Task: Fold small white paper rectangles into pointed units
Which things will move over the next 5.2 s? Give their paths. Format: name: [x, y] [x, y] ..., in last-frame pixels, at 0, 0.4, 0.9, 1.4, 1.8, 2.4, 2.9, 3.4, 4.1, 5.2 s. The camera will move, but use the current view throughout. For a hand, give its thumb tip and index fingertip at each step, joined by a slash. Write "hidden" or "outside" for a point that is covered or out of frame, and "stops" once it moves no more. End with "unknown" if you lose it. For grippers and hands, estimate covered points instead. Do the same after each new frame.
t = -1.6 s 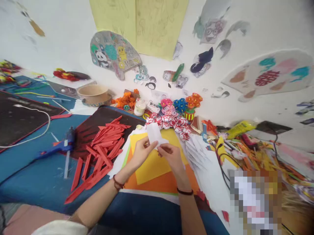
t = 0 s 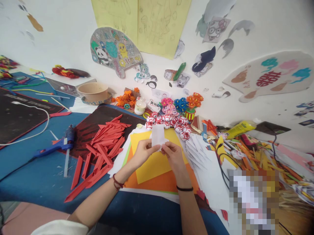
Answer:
small white folded paper: [158, 136] [158, 135] [159, 136] [159, 137] [159, 137] [158, 136] [160, 137] [161, 136] [166, 138] [168, 139]

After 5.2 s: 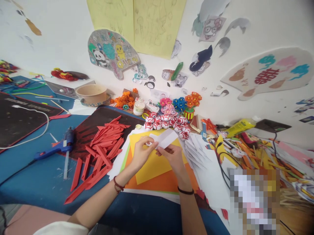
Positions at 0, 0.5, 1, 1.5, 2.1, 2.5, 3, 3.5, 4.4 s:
small white folded paper: [166, 139] [166, 138] [166, 139] [165, 138] [169, 137] [169, 137] [166, 139] [159, 149] [158, 150]
left hand: [157, 143]/[156, 145] [159, 144]/[157, 145] [158, 144]/[156, 147] [156, 142]/[157, 150] [161, 146]/[161, 153] [160, 146]/[159, 155] [158, 143]/[156, 152] [157, 142]/[156, 143] [154, 143]/[156, 141]
right hand: [159, 148]/[157, 147] [160, 147]/[159, 149] [159, 147]/[158, 148] [161, 147]/[160, 148] [164, 145]/[163, 147] [163, 146]/[163, 148] [161, 147]/[161, 150] [159, 149]/[159, 153] [158, 146]/[164, 156]

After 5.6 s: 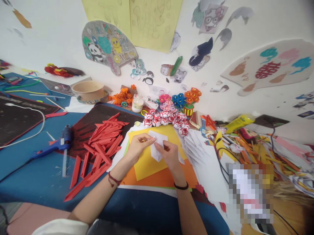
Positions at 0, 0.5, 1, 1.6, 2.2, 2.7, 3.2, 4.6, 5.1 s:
small white folded paper: [157, 149] [156, 149] [158, 151] [157, 153] [158, 152] [159, 152] [159, 151] [161, 150] [162, 139]
left hand: [156, 139]/[153, 141] [156, 140]/[153, 142] [157, 140]/[155, 142] [156, 139]/[155, 141] [157, 141]/[156, 144] [157, 140]/[155, 143] [156, 138]/[156, 142] [157, 142]/[154, 148] [155, 136]/[152, 137]
right hand: [156, 144]/[166, 152] [156, 144]/[163, 152] [158, 144]/[157, 150] [157, 146]/[157, 152] unknown

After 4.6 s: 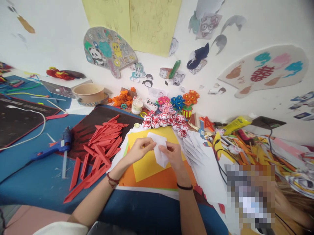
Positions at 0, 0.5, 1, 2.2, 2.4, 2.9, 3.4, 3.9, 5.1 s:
small white folded paper: [160, 151] [161, 141] [160, 134] [164, 136] [163, 136] [162, 137] [162, 137] [162, 137] [166, 135]
left hand: [156, 143]/[153, 149] [154, 138]/[151, 139] [159, 144]/[155, 145] [156, 141]/[155, 134] [157, 142]/[155, 144] [157, 143]/[153, 147] [158, 144]/[155, 148] [155, 139]/[155, 148] [160, 144]/[158, 152]
right hand: [159, 146]/[161, 152] [162, 141]/[163, 135] [161, 140]/[160, 145] [160, 144]/[159, 147] [158, 144]/[157, 146] [157, 145]/[156, 147] [157, 147]/[156, 148] [159, 145]/[158, 147] [161, 144]/[160, 146]

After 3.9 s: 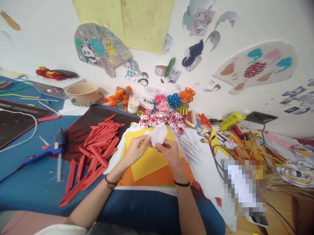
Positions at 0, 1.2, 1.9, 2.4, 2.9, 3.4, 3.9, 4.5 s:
left hand: [151, 138]/[152, 147] [156, 142]/[155, 150] stops

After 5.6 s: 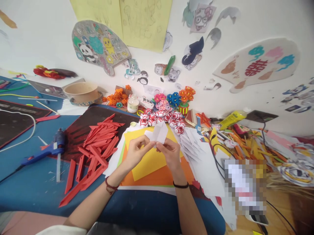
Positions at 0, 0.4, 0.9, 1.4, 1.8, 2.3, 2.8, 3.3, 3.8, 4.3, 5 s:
small white folded paper: [160, 133] [160, 132] [157, 134] [157, 137] [155, 133] [154, 133] [154, 133] [155, 132] [156, 133] [157, 134] [156, 140]
left hand: [156, 142]/[149, 149] [156, 142]/[150, 148] [157, 144]/[149, 149] [158, 146]/[155, 150] [155, 143]/[153, 146] [155, 143]/[153, 145] [154, 143]/[153, 143] [155, 142]/[152, 145] [154, 141]/[151, 145] [153, 141]/[150, 146] [153, 145]/[148, 149]
right hand: [157, 143]/[157, 148] [158, 142]/[158, 148] [157, 143]/[157, 149] [157, 146]/[157, 151] [154, 148]/[154, 149] [154, 148]/[154, 149] [153, 148]/[153, 146] [154, 146]/[154, 146] [156, 143]/[155, 147] [159, 141]/[155, 149] [169, 136]/[159, 142]

